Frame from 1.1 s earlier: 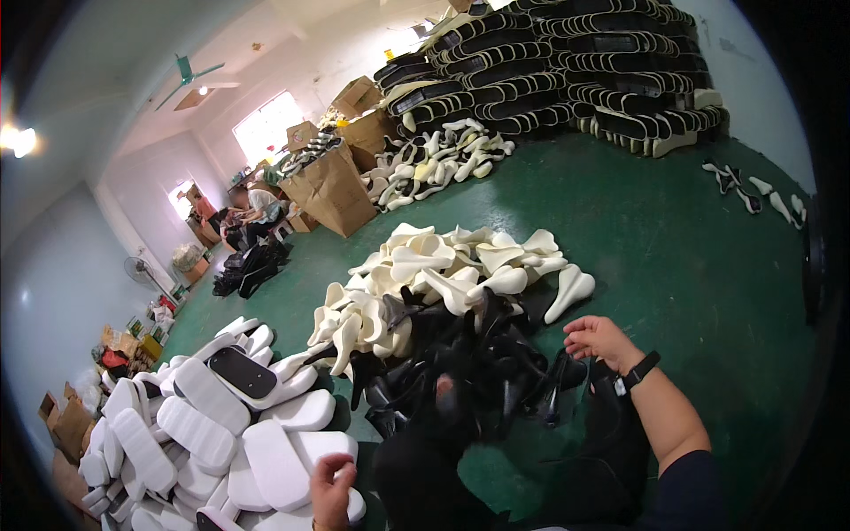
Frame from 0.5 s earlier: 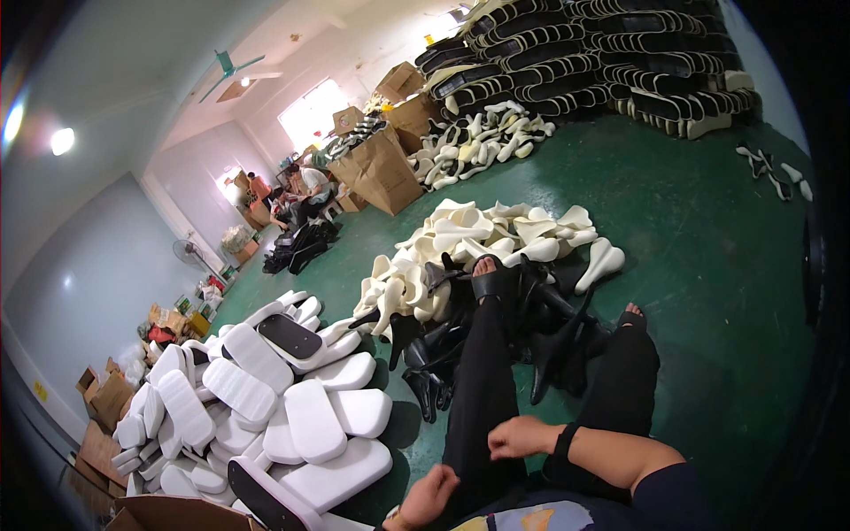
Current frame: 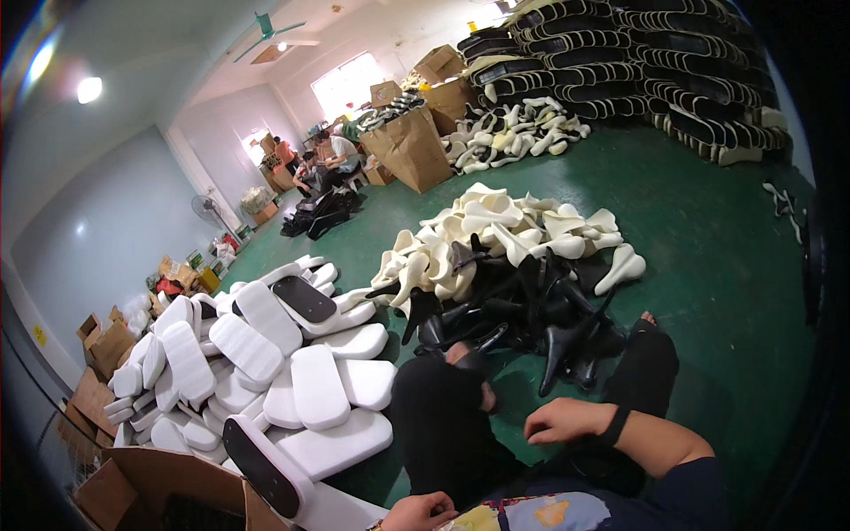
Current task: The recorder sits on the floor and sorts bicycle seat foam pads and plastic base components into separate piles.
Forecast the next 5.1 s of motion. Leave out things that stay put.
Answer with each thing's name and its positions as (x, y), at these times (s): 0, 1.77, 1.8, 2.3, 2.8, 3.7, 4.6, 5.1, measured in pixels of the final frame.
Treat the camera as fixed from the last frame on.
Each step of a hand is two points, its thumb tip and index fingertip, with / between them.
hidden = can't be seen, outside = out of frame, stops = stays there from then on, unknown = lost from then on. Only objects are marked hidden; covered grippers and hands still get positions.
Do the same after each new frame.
cream foam saddle pad: (620, 268) (620, 268) (620, 268) (625, 276) (549, 238) (514, 299) (499, 283) (488, 283)
black plastic saddle base: hidden hidden hidden hidden (537, 210) (516, 239) (539, 253) (506, 270)
left hand: (454, 511)/(448, 509) (562, 458)/(560, 460) (562, 451)/(559, 454) (554, 391)/(551, 395) (564, 301)/(553, 288) (511, 278)/(507, 282) (477, 269)/(497, 276) (477, 266)/(498, 271)
right hand: (532, 444)/(530, 438) (606, 282)/(597, 273) (608, 284)/(598, 274) (602, 315)/(592, 297) (537, 237)/(546, 203) (528, 261)/(532, 257) (554, 245)/(553, 242) (530, 261)/(528, 256)

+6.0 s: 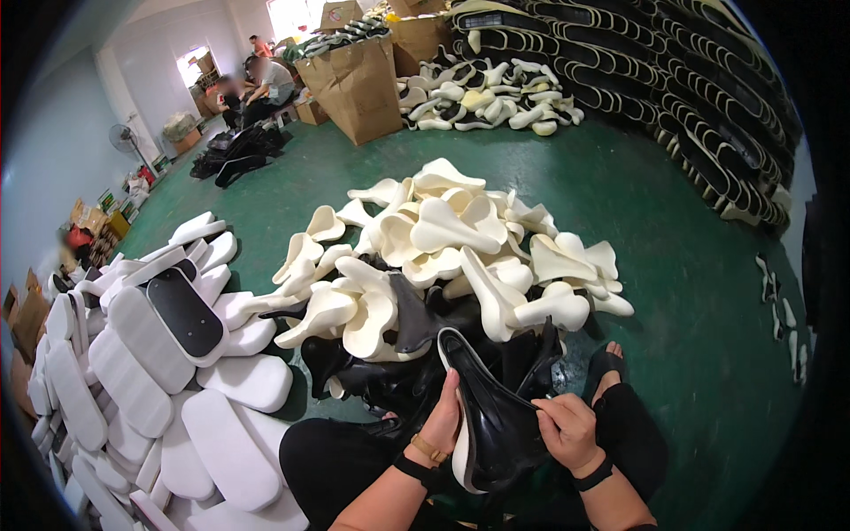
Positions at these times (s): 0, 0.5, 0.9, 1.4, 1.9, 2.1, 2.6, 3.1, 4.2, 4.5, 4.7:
cream foam saddle pad: (462, 431) (456, 437) (452, 438) (445, 429) (443, 429) (443, 430) (461, 446) (671, 300) hidden hidden hidden
black plastic saddle base: (495, 418) (483, 423) (480, 422) (471, 412) (473, 413) (472, 413) (480, 426) (697, 300) hidden hidden hidden
cream foam saddle pad: (491, 295) (491, 295) (491, 295) (491, 295) (491, 295) (491, 295) (491, 295) (491, 295) (485, 277) (409, 346) (408, 346)
cream foam saddle pad: (556, 308) (556, 308) (556, 308) (556, 308) (556, 308) (556, 308) (556, 308) (556, 308) (556, 308) (556, 308) (479, 348)
left hand: (453, 370)/(484, 373) (472, 382)/(468, 368) (469, 391)/(467, 374) (452, 389)/(455, 368) (449, 388)/(473, 376) (450, 388)/(472, 376) (426, 361)/(427, 347) (442, 367)/(425, 334) (425, 315)/(402, 305) (411, 318)/(397, 303) (407, 318)/(392, 303)
right hand: (543, 411)/(540, 401) (528, 409)/(527, 399) (523, 409)/(523, 397) (507, 427)/(509, 400) (525, 416)/(511, 401) (522, 420)/(512, 403) (529, 428)/(516, 411) (716, 335)/(706, 330) (508, 329)/(506, 318) (453, 389)/(450, 377) (498, 362)/(493, 334)

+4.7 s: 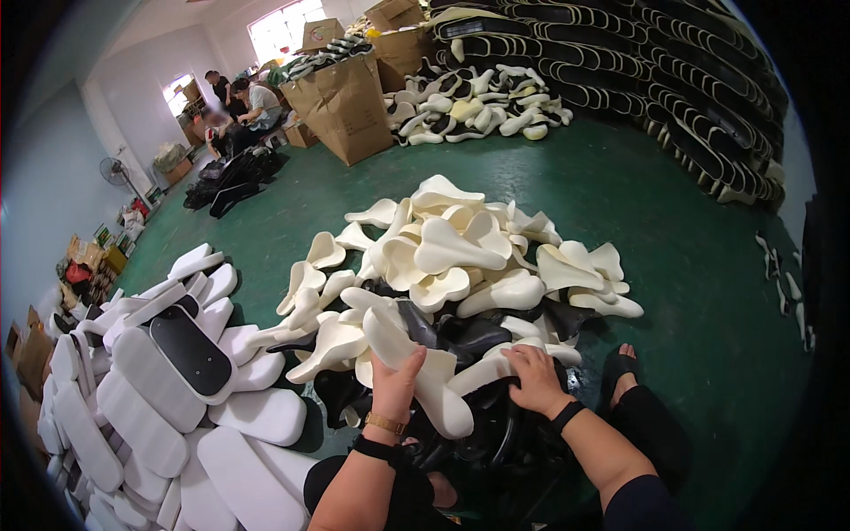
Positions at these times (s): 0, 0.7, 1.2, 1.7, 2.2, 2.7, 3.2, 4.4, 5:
cream foam saddle pad: (425, 376) (409, 363) (422, 372) (464, 411) (451, 415) (458, 424) (471, 426) (428, 406) (425, 421)
black plastic saddle base: hidden hidden (517, 407) (531, 347) (538, 353) (504, 375) (519, 406) (439, 436) (423, 437)
cream foam saddle pad: (494, 366) (497, 309) (480, 321) stops
left hand: (422, 349)/(405, 334) (391, 340)/(374, 330) (415, 336)/(394, 330) (493, 395)/(481, 355) (488, 393)/(476, 344) (491, 388)/(476, 356) (495, 386)/(491, 368) (403, 343)/(442, 336) (408, 344)/(451, 340)
right hand: (515, 380)/(509, 353) (528, 329)/(529, 321) (539, 383)/(534, 377) (601, 293)/(599, 292) (626, 277)/(611, 276) (545, 345)/(543, 305) (558, 391)/(545, 391) (534, 389)/(531, 381) (521, 393)/(520, 385)

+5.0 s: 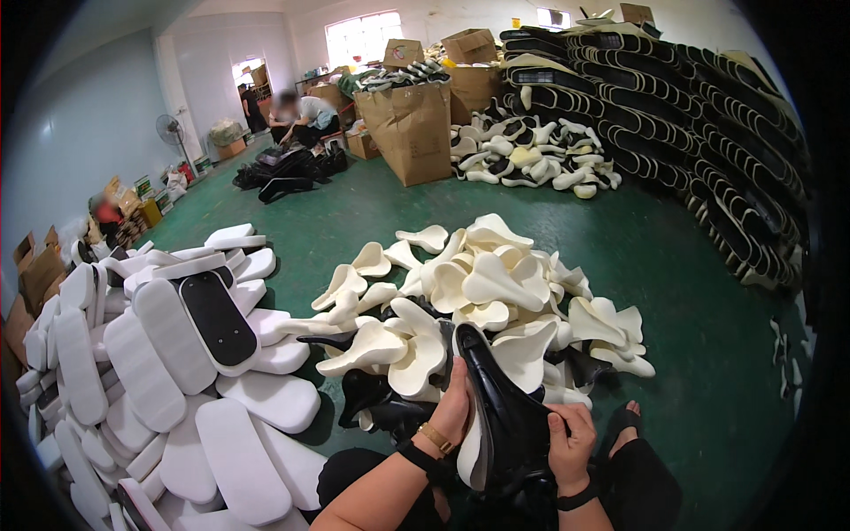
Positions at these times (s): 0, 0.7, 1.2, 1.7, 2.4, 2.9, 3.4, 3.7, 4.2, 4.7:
cream foam saddle pad: (473, 422) (472, 421) (470, 426) (482, 422) (488, 419) (489, 423) (607, 439) hidden hidden hidden
black plastic saddle base: (506, 416) (503, 414) (502, 416) (507, 412) (521, 409) (522, 411) (629, 430) hidden hidden hidden
cream foam saddle pad: (523, 353) (523, 353) (523, 353) (523, 353) (523, 353) (523, 353) (523, 353) (523, 353) (526, 352) (506, 397)
left hand: (459, 357)/(495, 362) (455, 355)/(496, 362) (469, 362)/(490, 362) (485, 381)/(476, 361) (470, 382)/(472, 367) (478, 387)/(474, 362) (431, 360)/(427, 350) (456, 355)/(454, 345) (463, 364)/(463, 357) (490, 367)/(486, 359)
right hand: (551, 415)/(551, 409) (553, 418)/(552, 412) (548, 417)/(549, 410) (536, 409)/(538, 402) (526, 441)/(548, 399) (517, 451)/(528, 414) (642, 437)/(646, 419) (714, 359)/(710, 357) (532, 387)/(531, 385) (533, 416)/(523, 402)

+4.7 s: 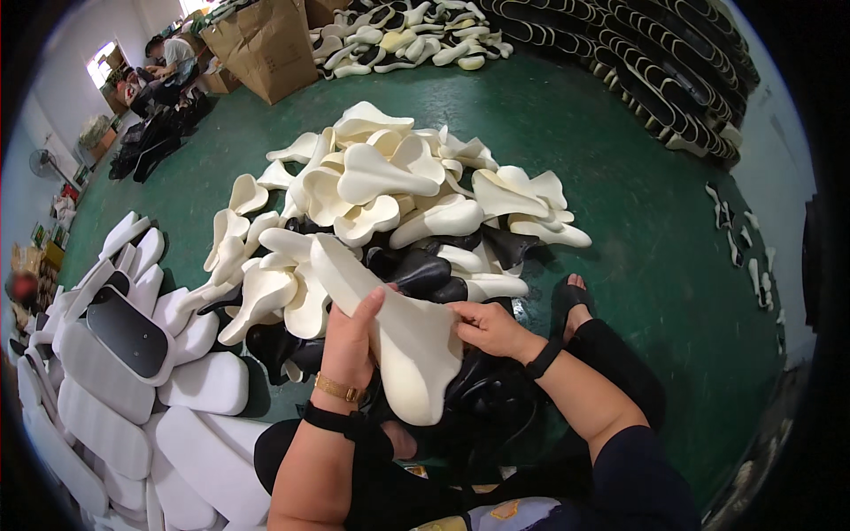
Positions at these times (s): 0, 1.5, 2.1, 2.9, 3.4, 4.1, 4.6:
cream foam saddle pad: (402, 335) (323, 332) (345, 365) (310, 391) (341, 377) (348, 390) (376, 409)
black plastic saddle base: hidden (491, 319) (389, 321) (382, 319) (377, 328) (371, 332) (410, 352)
left hand: (378, 291)/(375, 277) (273, 289)/(278, 272) (297, 295)/(329, 271) (293, 298)/(345, 275) (319, 304)/(347, 285) (324, 302)/(353, 285) (308, 292)/(303, 274)
right hand: (459, 328)/(442, 313) (527, 329)/(521, 314) (426, 400)/(417, 362) (398, 398)/(389, 364) (369, 406)/(365, 370) (453, 352)/(459, 312) (449, 378)/(443, 349)

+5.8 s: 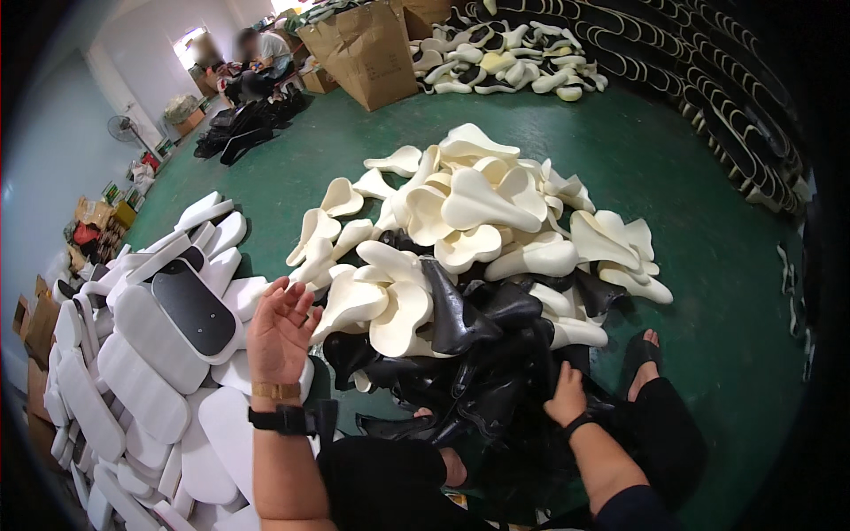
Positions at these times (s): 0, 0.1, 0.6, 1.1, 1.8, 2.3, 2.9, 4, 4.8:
cream foam saddle pad: (402, 311) (402, 311) (405, 303) (650, 396) (536, 426) (515, 444) (526, 458) (551, 451) (528, 496)
black plastic saddle base: (571, 368) (565, 363) (636, 334) (649, 387) (610, 387) (551, 418) (545, 422) (524, 414) (522, 443)
left hand: (285, 295)/(293, 283) (300, 303)/(308, 300) (387, 331)/(395, 331) (555, 433)/(527, 357) (468, 345)/(506, 340) (482, 354)/(518, 350) (492, 363)/(518, 353) (494, 375)/(507, 360) (466, 357)/(457, 341)
right hand: (551, 404)/(566, 366) (576, 386)/(584, 367) (655, 342)/(649, 336) (622, 380)/(615, 351) (647, 389)/(648, 368) (594, 412)/(591, 396) (591, 415)/(590, 401) (575, 410)/(576, 372) (583, 447)/(557, 415)

